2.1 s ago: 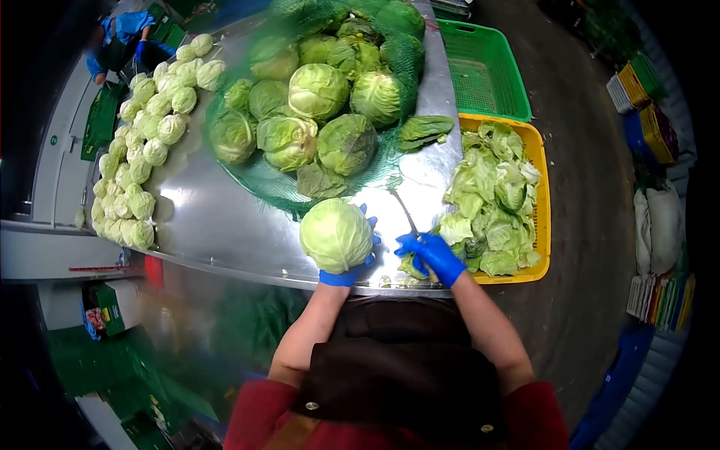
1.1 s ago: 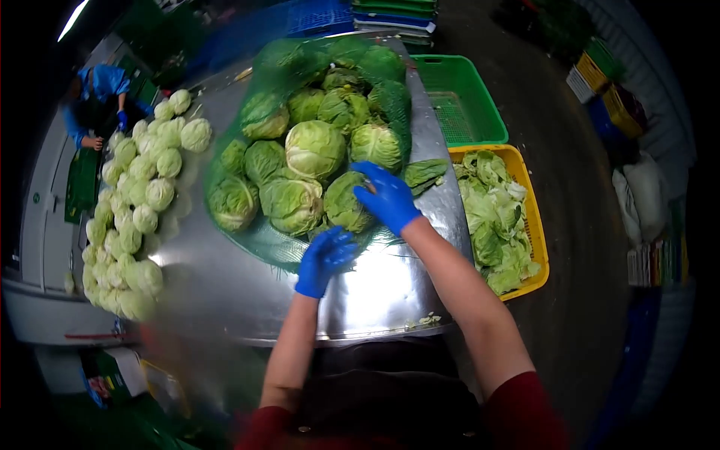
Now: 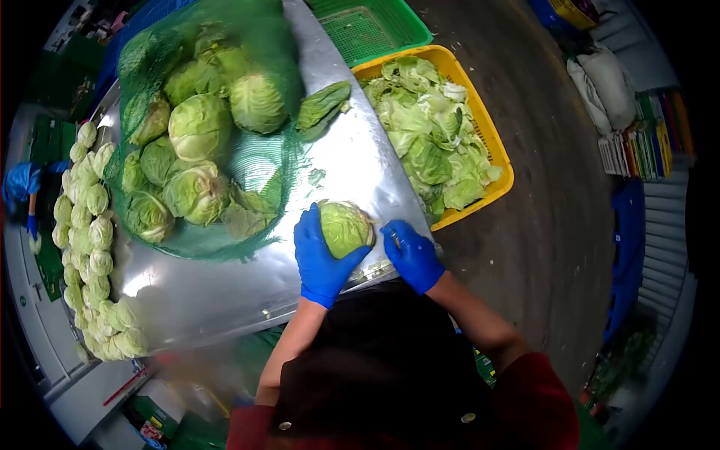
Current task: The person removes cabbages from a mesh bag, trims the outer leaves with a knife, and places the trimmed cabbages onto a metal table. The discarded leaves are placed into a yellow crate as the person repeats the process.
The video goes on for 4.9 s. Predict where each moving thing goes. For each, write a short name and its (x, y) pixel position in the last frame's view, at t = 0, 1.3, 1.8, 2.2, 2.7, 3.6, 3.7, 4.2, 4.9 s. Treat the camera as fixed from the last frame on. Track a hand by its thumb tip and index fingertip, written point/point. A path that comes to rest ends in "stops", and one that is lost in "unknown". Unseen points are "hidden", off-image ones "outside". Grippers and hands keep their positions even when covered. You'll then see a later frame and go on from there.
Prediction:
knife: (395, 238) (369, 221) hidden hidden hidden (345, 180) (345, 180) (375, 197) (367, 201)
green cabbage: (343, 229) (309, 263) (345, 231) (344, 221) (350, 223) (343, 217) (343, 217) (346, 215) (351, 222)
large outer cabbage leaf: hidden (351, 228) (399, 130) hidden hidden hidden hidden hidden hidden
left hand: (364, 247)/(315, 207) (307, 278)/(278, 248) (346, 248)/(318, 202) (374, 248)/(315, 208) (365, 260)/(324, 205) (361, 258)/(301, 218) (361, 258)/(300, 218) (362, 254)/(303, 216) (364, 259)/(310, 224)
right hand: (388, 239)/(386, 231) (370, 236)/(372, 217) (356, 232)/(354, 196) (352, 205)/(358, 193) (404, 167)/(421, 134) (344, 219)/(356, 194) (345, 218)/(358, 193) (358, 211)/(373, 197) (365, 239)/(392, 235)

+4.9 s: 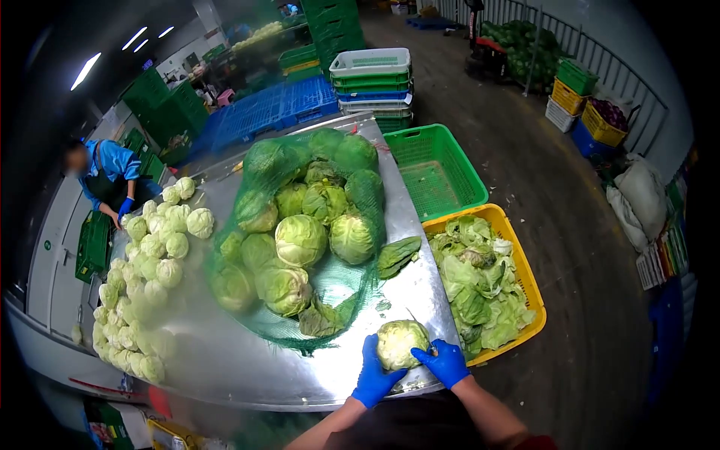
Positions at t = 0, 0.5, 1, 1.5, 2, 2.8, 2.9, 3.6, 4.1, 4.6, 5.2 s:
knife: (420, 327) (419, 325) (420, 326) (421, 325) (425, 313) (432, 293) (421, 311) (410, 309) (402, 308) (411, 319) (420, 309)
green cabbage: (402, 345) (404, 340) (404, 342) (404, 337) (406, 337) (410, 343) (408, 340) (396, 345) (406, 335) (414, 325) (388, 339)
left hand: (409, 368)/(374, 336) (421, 355)/(378, 322) (424, 365)/(380, 331) (422, 353)/(375, 325) (427, 351)/(384, 324) (419, 368)/(393, 324) (417, 365)/(383, 323) (411, 361)/(369, 337) (410, 362)/(392, 314) (427, 343)/(396, 303) (392, 354)/(361, 335)
right hand: (413, 354)/(433, 355) (411, 353)/(430, 356) (412, 354)/(429, 355) (420, 347)/(429, 351) (431, 338)/(441, 319) (432, 315)/(439, 295) (420, 331)/(423, 307) (435, 307)/(436, 302) (411, 344)/(415, 309) (422, 334)/(431, 310) (417, 329)/(435, 306)

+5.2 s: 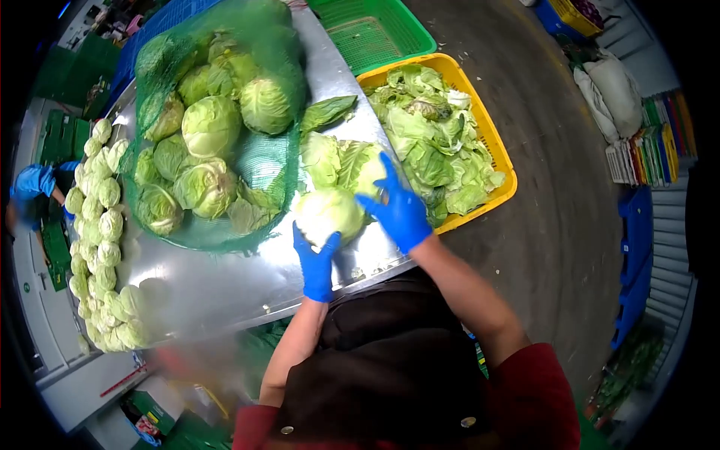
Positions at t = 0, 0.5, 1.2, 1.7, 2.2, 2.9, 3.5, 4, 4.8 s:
knife: (360, 173) (367, 160) (375, 179) (347, 206) (336, 200) (362, 201) (377, 165) (367, 196) (326, 191)
green cabbage: (330, 217) (351, 202) (351, 211) (350, 209) (349, 218) (337, 248) (317, 243) (308, 242) (320, 217)
left hand: (338, 236)/(298, 218) (371, 223)/(325, 179) (370, 232)/(318, 194) (376, 228)/(320, 186) (379, 236)/(326, 194) (346, 265)/(309, 226) (286, 247)/(300, 225) (280, 245)/(306, 220) (345, 237)/(290, 202)
right hand: (360, 200)/(380, 167) (371, 196)/(387, 156) (374, 184)/(387, 174) (367, 220)/(369, 177) (355, 211)/(351, 193) (355, 209)/(360, 194) (362, 167)/(360, 166) (358, 209)/(353, 189) (335, 217)/(341, 183)

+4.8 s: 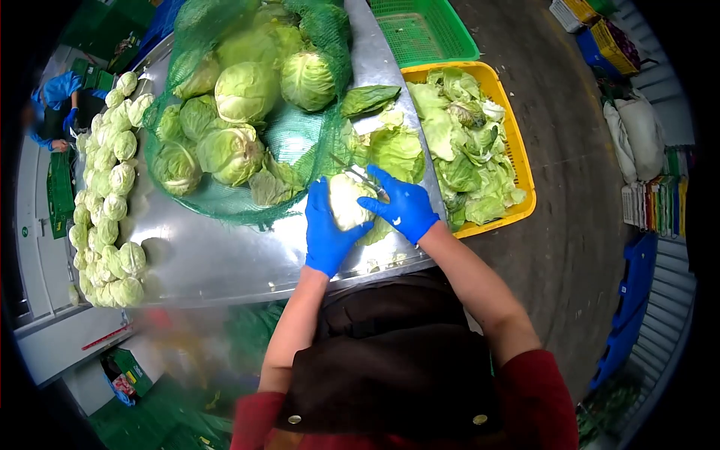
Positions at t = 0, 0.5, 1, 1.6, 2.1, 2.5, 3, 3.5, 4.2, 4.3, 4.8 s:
knife: (359, 177) (340, 185) (407, 161) (341, 201) (353, 174) (330, 193) (342, 192) (340, 173) (408, 143) (449, 129) (402, 172)
green cabbage: (349, 201) (349, 197) (335, 230) (350, 215) (358, 219) (355, 219) (351, 220) (363, 208) (332, 231) (330, 229) (358, 225)
left hand: (370, 226)/(321, 182) (371, 216)/(321, 179) (350, 252)/(305, 210) (376, 223)/(332, 188) (381, 232)/(332, 195) (381, 228)/(332, 190) (378, 229)/(328, 188) (381, 226)/(330, 186) (330, 232)/(308, 209) (319, 233)/(310, 208) (329, 224)/(333, 199)
right hand: (365, 204)/(375, 171) (361, 192)/(371, 183) (401, 187)/(418, 158) (359, 219)/(356, 178) (364, 184)/(366, 174) (354, 213)/(348, 185) (368, 209)/(364, 173) (357, 197)/(364, 179) (401, 173)/(403, 181) (427, 152)/(431, 152) (397, 176)/(401, 167)

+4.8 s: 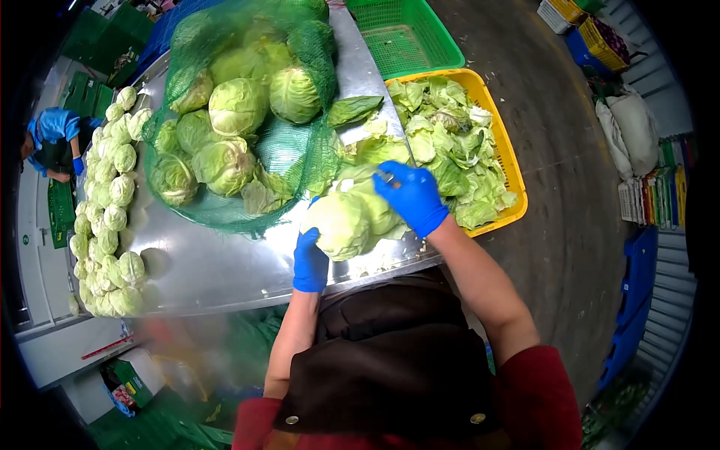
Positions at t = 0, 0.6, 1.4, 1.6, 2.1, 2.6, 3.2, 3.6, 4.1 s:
knife: (381, 175) (377, 184) (415, 138) (424, 138) (377, 123) (332, 90) (352, 154) (385, 221) (388, 224)
green cabbage: (336, 225) (283, 245) (126, 249) (103, 231) (61, 177) hidden hidden hidden hidden
green cabbage: (295, 94) (295, 94) (295, 94) (295, 94) (295, 94) (295, 92) (274, 162) (353, 216) (359, 210)
left hand: (314, 228)/(319, 205) (294, 238)/(304, 214) (124, 264)/(126, 246) (107, 254)/(108, 236) (153, 130)/(168, 113) (288, 88)/(280, 85) (241, 169)/(252, 154) (361, 225)/(327, 192) (371, 220)/(335, 187)
right hand: (376, 179)/(380, 171) (377, 205)/(370, 202) (400, 157)/(398, 150) (407, 161)/(407, 156) (358, 148)/(357, 142) (321, 90)/(327, 99) (341, 162)/(343, 148) (386, 236)/(389, 229) (392, 241)/(397, 235)

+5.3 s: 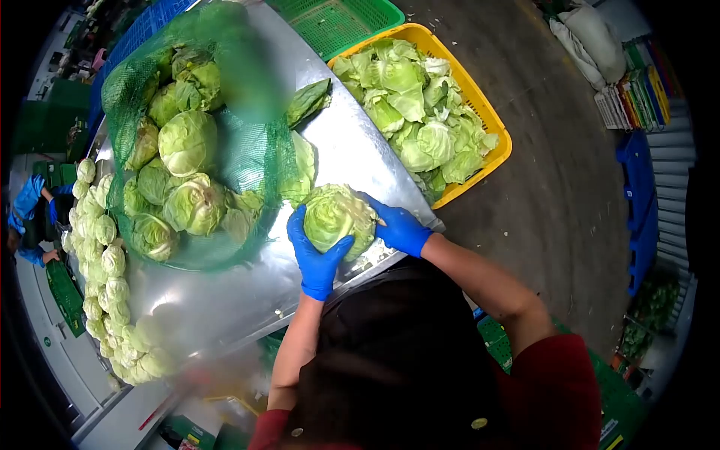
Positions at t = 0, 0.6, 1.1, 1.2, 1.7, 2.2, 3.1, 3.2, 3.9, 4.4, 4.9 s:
knife: (375, 218) (400, 125) (368, 180) (339, 166) (359, 152) (365, 181) (328, 197) (328, 193) (358, 134) (396, 180) (374, 182)
green cabbage: (339, 222) (333, 228) (344, 199) (344, 196) (351, 203) (344, 216) (334, 204) (338, 201) (341, 238) (330, 243) (308, 244)
large outer cabbage leaf: hidden (365, 126) (405, 81) stops
left hand: (352, 239)/(305, 208) (316, 243)/(302, 214) (361, 223)/(307, 179) (367, 221)/(307, 180) (371, 228)/(315, 187) (352, 239)/(301, 195) (350, 217)/(298, 187) (354, 218)/(300, 187) (358, 264)/(301, 227) (342, 276)/(291, 230) (316, 265)/(277, 233)
right hand: (377, 226)/(363, 190) (396, 144)/(398, 146) (356, 190)/(356, 162) (361, 192)/(364, 156) (363, 162)/(373, 156) (354, 203)/(349, 177) (358, 206)/(346, 173) (357, 201)/(344, 175) (354, 155)/(364, 149) (386, 200)/(386, 181) (363, 186)/(359, 171)

